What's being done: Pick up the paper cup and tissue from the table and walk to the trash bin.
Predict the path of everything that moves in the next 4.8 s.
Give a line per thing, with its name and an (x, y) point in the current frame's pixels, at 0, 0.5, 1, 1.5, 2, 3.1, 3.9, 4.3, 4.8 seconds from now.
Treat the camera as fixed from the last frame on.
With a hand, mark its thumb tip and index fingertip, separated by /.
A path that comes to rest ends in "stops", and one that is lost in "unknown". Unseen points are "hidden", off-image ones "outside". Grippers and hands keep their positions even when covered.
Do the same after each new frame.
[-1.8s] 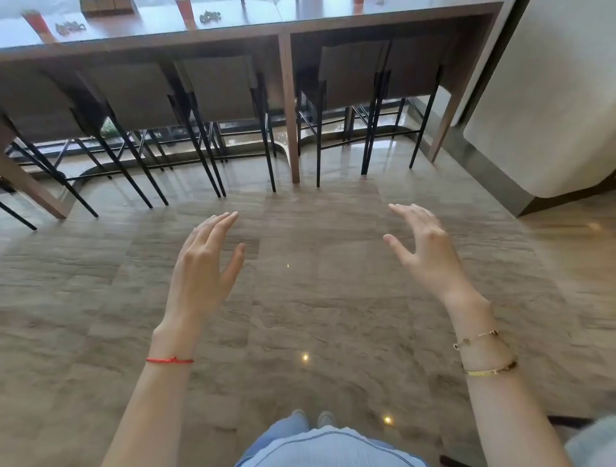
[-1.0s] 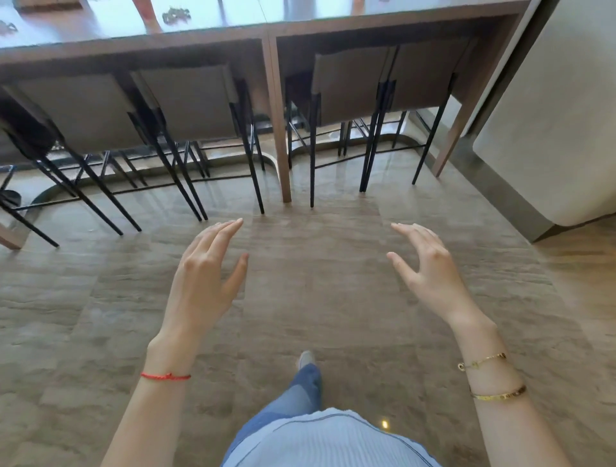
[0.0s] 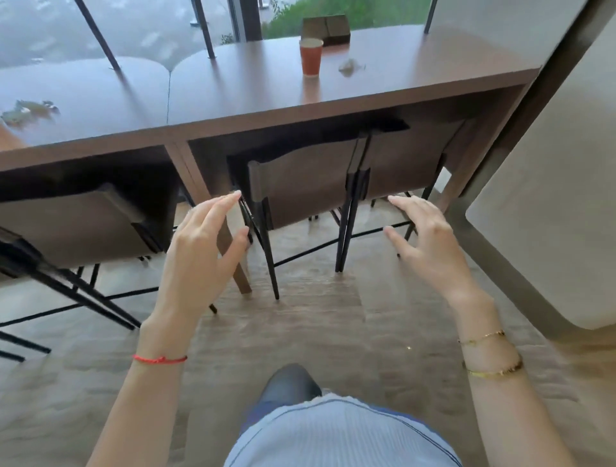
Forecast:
red paper cup: (311, 58) (311, 58) (311, 58) (311, 58) (309, 56) (168, 289) hidden hidden hidden
crumpled white tissue ball: (349, 67) (349, 67) (349, 67) (350, 65) (348, 65) (214, 196) outside hidden hidden
left hand: (243, 228)/(235, 194) (274, 119)/(267, 95) (290, 48)/(277, 27) (322, 57)/(292, 33) (321, 54)/(301, 39) (208, 268)/(153, 292) unknown
right hand: (388, 227)/(392, 198) (363, 120)/(364, 101) (357, 50)/(360, 36) (346, 59)/(351, 52) (349, 60)/(344, 58) (216, 200)/(199, 193) outside unknown

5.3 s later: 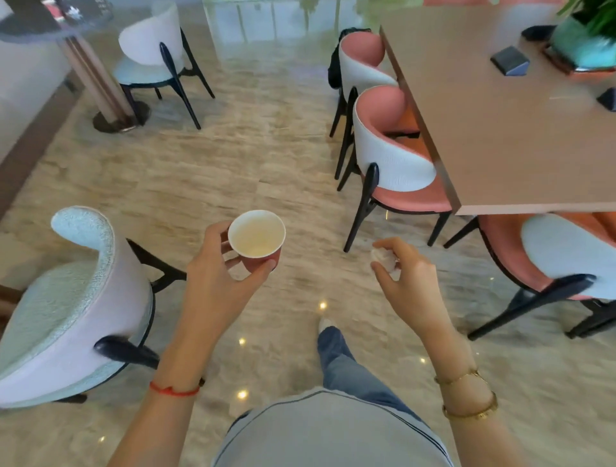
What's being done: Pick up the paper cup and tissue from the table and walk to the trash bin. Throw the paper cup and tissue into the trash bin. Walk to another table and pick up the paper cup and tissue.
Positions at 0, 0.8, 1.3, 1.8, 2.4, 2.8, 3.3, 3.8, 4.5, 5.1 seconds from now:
red paper cup: (257, 240) (262, 26) outside outside outside outside outside outside hidden hidden
crumpled white tissue ball: (385, 258) (328, 56) (318, 9) outside outside outside outside outside hidden hidden
left hand: (276, 267)/(239, 226) (273, 38)/(252, 22) outside outside outside outside outside outside outside outside
right hand: (375, 266)/(375, 248) (323, 56)/(323, 49) (314, 9)/(314, 3) outside outside outside outside outside outside outside

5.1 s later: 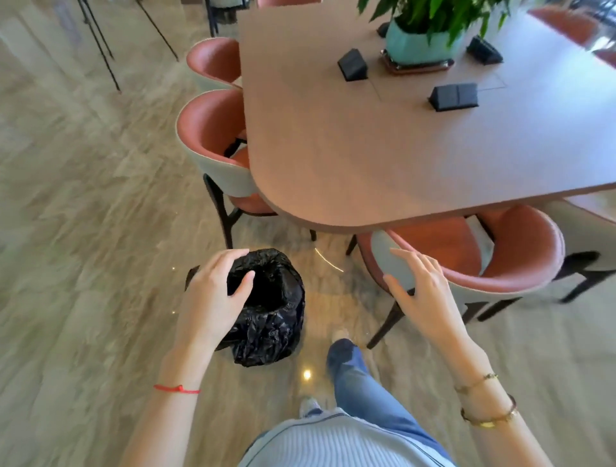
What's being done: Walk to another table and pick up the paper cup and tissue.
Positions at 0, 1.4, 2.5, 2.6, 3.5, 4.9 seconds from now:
left hand: (250, 274)/(248, 252) outside outside outside outside outside
right hand: (386, 277)/(390, 251) outside outside outside outside outside

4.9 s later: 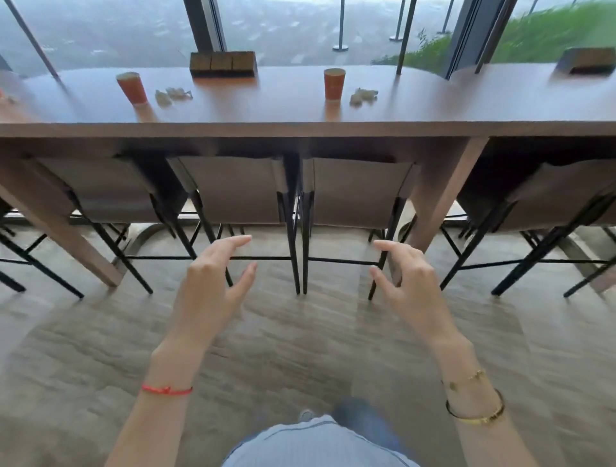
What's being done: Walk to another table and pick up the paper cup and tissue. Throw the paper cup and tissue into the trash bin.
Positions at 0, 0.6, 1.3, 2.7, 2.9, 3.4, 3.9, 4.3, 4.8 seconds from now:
red paper cup: (334, 84) (334, 84) (334, 84) (356, 112) (360, 132) (392, 204) (401, 451) outside hidden
long crumpled white tissue: (363, 96) (363, 96) (363, 96) (407, 134) (405, 166) (403, 283) outside outside hidden
left hand: (254, 266)/(250, 239) (307, 128)/(300, 110) (340, 85)/(318, 64) (354, 124)/(352, 101) (354, 142)/(359, 120) (374, 213)/(397, 192) (360, 449)/(423, 438) outside unknown
right hand: (372, 268)/(376, 243) (376, 144)/(380, 130) (356, 91)/(361, 80) (399, 133)/(404, 126) (398, 165)/(404, 157) (394, 277)/(406, 271) outside outside unknown

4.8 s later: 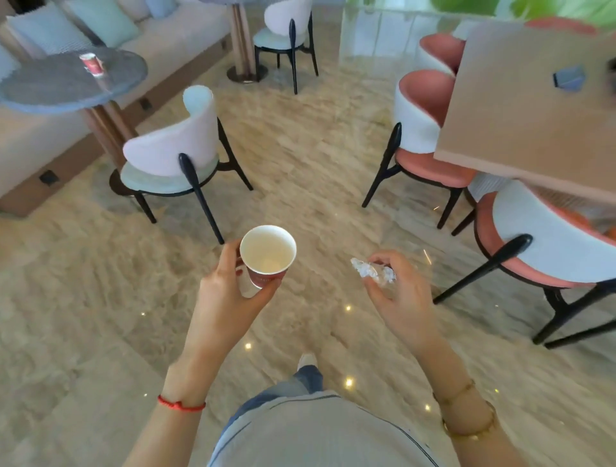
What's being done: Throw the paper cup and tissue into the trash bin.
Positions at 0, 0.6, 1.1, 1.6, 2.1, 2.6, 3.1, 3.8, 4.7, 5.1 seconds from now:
red paper cup: (268, 255) (308, 108) (332, 40) (333, 8) outside outside outside outside outside hidden
long crumpled white tissue: (373, 272) (379, 138) (383, 61) (372, 25) (384, 7) outside outside outside outside hidden
left hand: (282, 283)/(252, 246) (314, 125)/(299, 102) (339, 51)/(326, 37) (337, 17)/(328, 5) outside outside outside outside outside outside
right hand: (365, 277)/(368, 261) (374, 143)/(378, 132) (380, 64)/(382, 57) (370, 28)/(371, 22) (382, 9)/(384, 5) outside outside outside outside outside

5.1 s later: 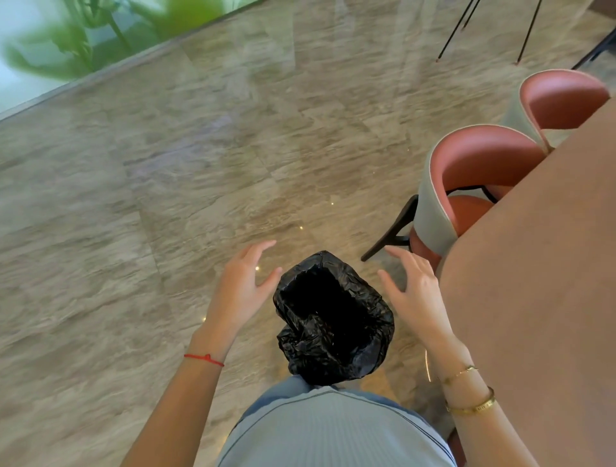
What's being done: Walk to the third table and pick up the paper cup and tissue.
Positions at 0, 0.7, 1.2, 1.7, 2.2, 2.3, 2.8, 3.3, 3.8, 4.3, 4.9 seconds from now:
left hand: (283, 269)/(276, 240) (304, 347)/(311, 313) outside unknown
right hand: (381, 271)/(386, 248) (434, 427)/(453, 400) outside unknown

